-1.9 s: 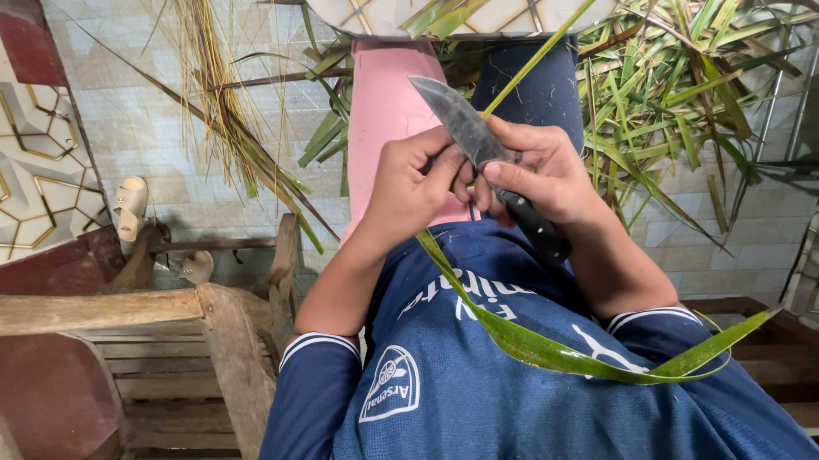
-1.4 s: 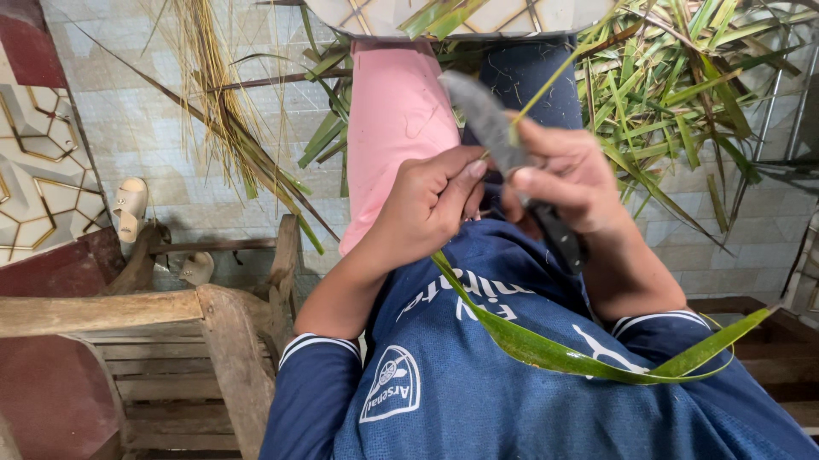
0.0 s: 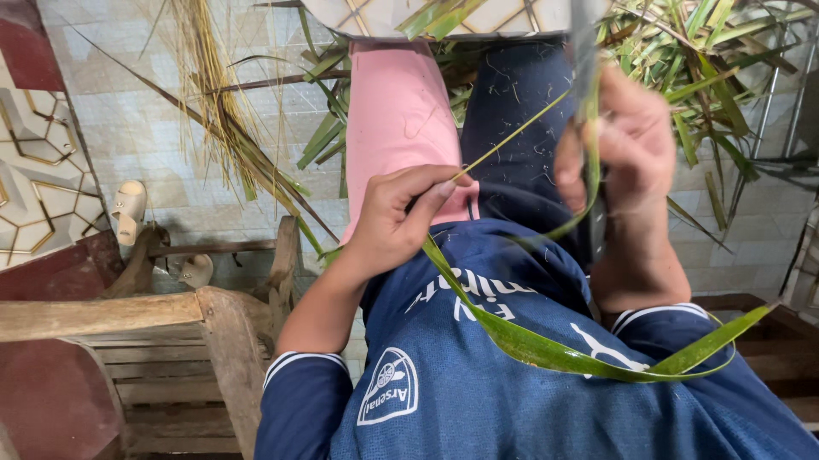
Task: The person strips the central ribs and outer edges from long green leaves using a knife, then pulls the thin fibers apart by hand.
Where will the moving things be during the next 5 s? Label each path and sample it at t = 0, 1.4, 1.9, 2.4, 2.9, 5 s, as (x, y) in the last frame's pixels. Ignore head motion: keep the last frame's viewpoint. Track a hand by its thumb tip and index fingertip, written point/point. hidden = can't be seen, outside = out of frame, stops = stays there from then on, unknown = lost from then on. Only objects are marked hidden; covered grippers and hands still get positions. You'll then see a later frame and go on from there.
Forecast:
knife with black handle: (589, 128) (579, 132) (582, 132) (634, 122) stops
green palm leaf with thin yellow rib: (493, 151) (483, 135) (479, 145) (461, 149) (363, 138) (130, 236)
left hand: (450, 180)/(472, 178) (442, 165)/(454, 155) (436, 175)/(445, 169) (413, 176)/(424, 176) (329, 178)/(339, 178) outside/(10, 370)
right hand: (572, 129)/(549, 77) (562, 129)/(537, 55) (570, 132)/(541, 64) (618, 119)/(608, 22) (621, 105)/(603, 67) (616, 80)/(611, 89)

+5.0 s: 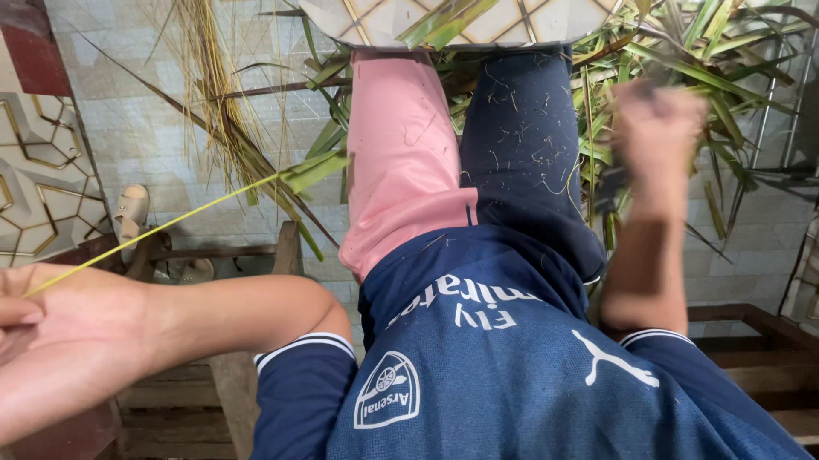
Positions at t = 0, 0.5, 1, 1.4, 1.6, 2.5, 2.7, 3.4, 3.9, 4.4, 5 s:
knife with black handle: (627, 141) (459, 124) (483, 93) (538, 79) (545, 93) (559, 148) (537, 168) (540, 148) (548, 168) (554, 165) (626, 133)
green palm leaf with thin yellow rib: (134, 240) (237, 189) (311, 148) (474, 69) (485, 103) (504, 143) (499, 145) (504, 144) (513, 164) (513, 178) (506, 193)
left hand: outside/(13, 370) (50, 253)/(42, 215) (204, 204)/(223, 169) (444, 166)/(440, 156) (466, 136)/(466, 116) (489, 175)/(496, 170) (480, 182)/(487, 173) (481, 189)/(491, 160) (474, 195)/(493, 189) (476, 196)/(496, 185) (480, 222)/(498, 214)
right hand: (613, 95)/(607, 103) (468, 63)/(416, 60) (466, 32)/(464, 26) (510, 30)/(509, 26) (509, 62)/(505, 38) (545, 153)/(527, 81) (533, 168)/(509, 93) (526, 139)/(516, 131) (535, 150)/(524, 144) (533, 151)/(526, 148) (617, 101)/(638, 58)

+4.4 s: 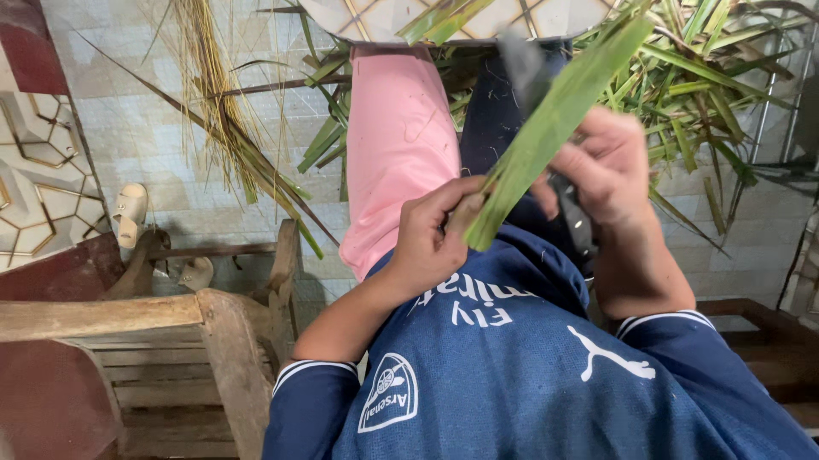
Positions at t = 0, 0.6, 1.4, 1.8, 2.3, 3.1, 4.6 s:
knife with black handle: (553, 160) (626, 127) (558, 138) (539, 173) (611, 133) (555, 152) (510, 204)
green palm leaf with thin yellow rib: (512, 172) (505, 188) (504, 145) (508, 156) (516, 175) (505, 165) (488, 154)
left hand: (475, 191)/(495, 180) (479, 217)/(497, 209) (489, 186)/(490, 179) (492, 185)/(498, 179) (485, 211)/(490, 209) (490, 198)/(494, 173) (473, 179)/(472, 194)
right hand: (532, 145)/(525, 142) (616, 94)/(638, 50) (554, 130)/(522, 78) (529, 179)/(502, 118) (596, 143)/(574, 67) (549, 164)/(520, 108) (493, 198)/(463, 138)

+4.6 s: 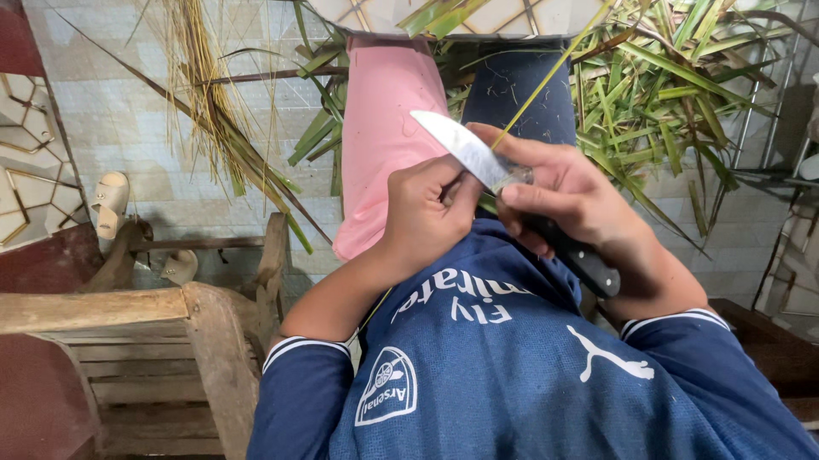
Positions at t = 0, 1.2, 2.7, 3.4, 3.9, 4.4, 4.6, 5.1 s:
knife with black handle: (514, 198) (469, 174) (550, 105) (501, 135) (517, 127) (539, 128) (535, 150) (521, 138)
green palm leaf with thin yellow rib: (493, 147) (305, 156) hidden hidden hidden hidden hidden hidden
yellow-green palm leaf with brown patches: hidden hidden outside (504, 47) (505, 54) (511, 67) (507, 79) (523, 84)
left hand: (476, 172)/(475, 187) (297, 162)/(308, 125) outside (458, 85)/(452, 98) (476, 80)/(468, 104) (447, 119)/(466, 111) (464, 103)/(468, 95) (477, 117)/(488, 91)
right hand: (499, 191)/(468, 130) (457, 211)/(445, 143) (548, 82)/(537, 36) (493, 121)/(483, 58) (515, 115)/(507, 58) (526, 103)/(517, 36) (522, 131)/(484, 83) (517, 123)/(499, 73)

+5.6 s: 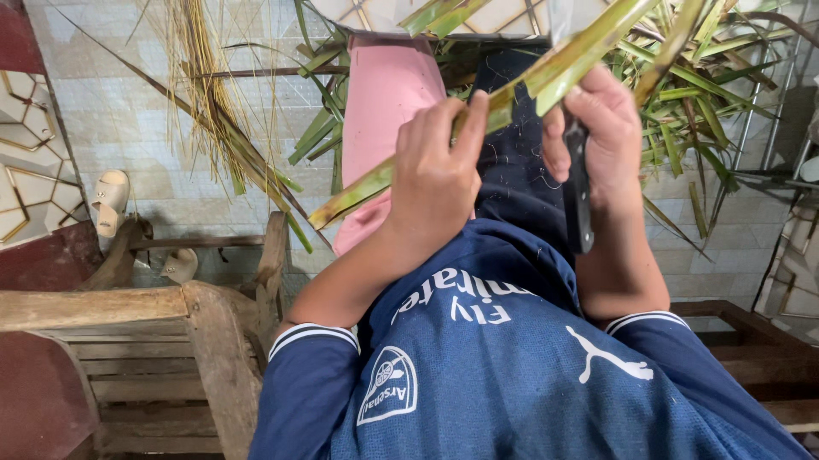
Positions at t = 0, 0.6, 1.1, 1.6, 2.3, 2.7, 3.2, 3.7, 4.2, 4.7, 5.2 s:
knife with black handle: (572, 125) (587, 136) (567, 122) (564, 135) (583, 130) (541, 137) (564, 131) (575, 131) (566, 135) (536, 150) (540, 143)
yellow-green palm leaf with brown patches: (531, 84) (532, 110) (503, 94) (525, 122) (528, 132) (517, 133) (517, 126) (524, 130) (516, 135) (505, 134) (509, 132)
left hand: (457, 133)/(477, 95) (449, 193)/(469, 133) (458, 140)/(459, 107) (457, 161)/(464, 155) (473, 171)/(485, 164) (506, 156)/(523, 121) (484, 193)/(486, 150) (483, 180)/(483, 154) (480, 172)/(491, 146) (507, 134)/(514, 132) (481, 146)/(496, 133)
right hand: (565, 87)/(546, 78) (570, 85)/(556, 94) (572, 87)/(590, 26) (558, 114)/(549, 50) (575, 105)/(563, 63) (536, 130)/(524, 89) (558, 114)/(544, 84) (571, 107)/(553, 89) (563, 108)/(552, 125) (530, 136)/(512, 123) (533, 142)/(525, 92)

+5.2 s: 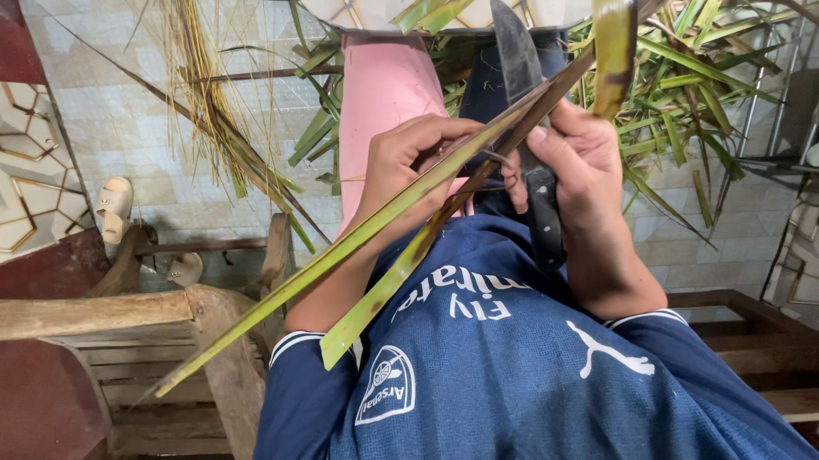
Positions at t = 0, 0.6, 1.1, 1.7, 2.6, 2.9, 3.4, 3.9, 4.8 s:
knife with black handle: (534, 138) (557, 132) (580, 130) (581, 130) (596, 131) (622, 127) (685, 122) (563, 118) (735, 78)
yellow-green palm leaf with brown patches: (502, 128) (512, 130) (513, 130) (507, 129) (505, 123) (505, 118) (518, 109) (516, 102) (451, 101)
left hand: (474, 143)/(488, 129) (472, 177)/(478, 146) (435, 200)/(430, 142) (402, 178)/(409, 141) (352, 156)/(359, 155) (336, 147)/(336, 139) (356, 154)/(362, 158) (471, 118)/(476, 111) (407, 115)/(412, 115)
right hand: (527, 137)/(517, 86) (554, 119)/(538, 124) (580, 104)/(556, 94) (581, 97)/(556, 102) (597, 95)/(575, 100) (626, 83)/(616, 92) (727, 48)/(726, 23) (511, 124)/(515, 76) (733, 14)/(708, 11)

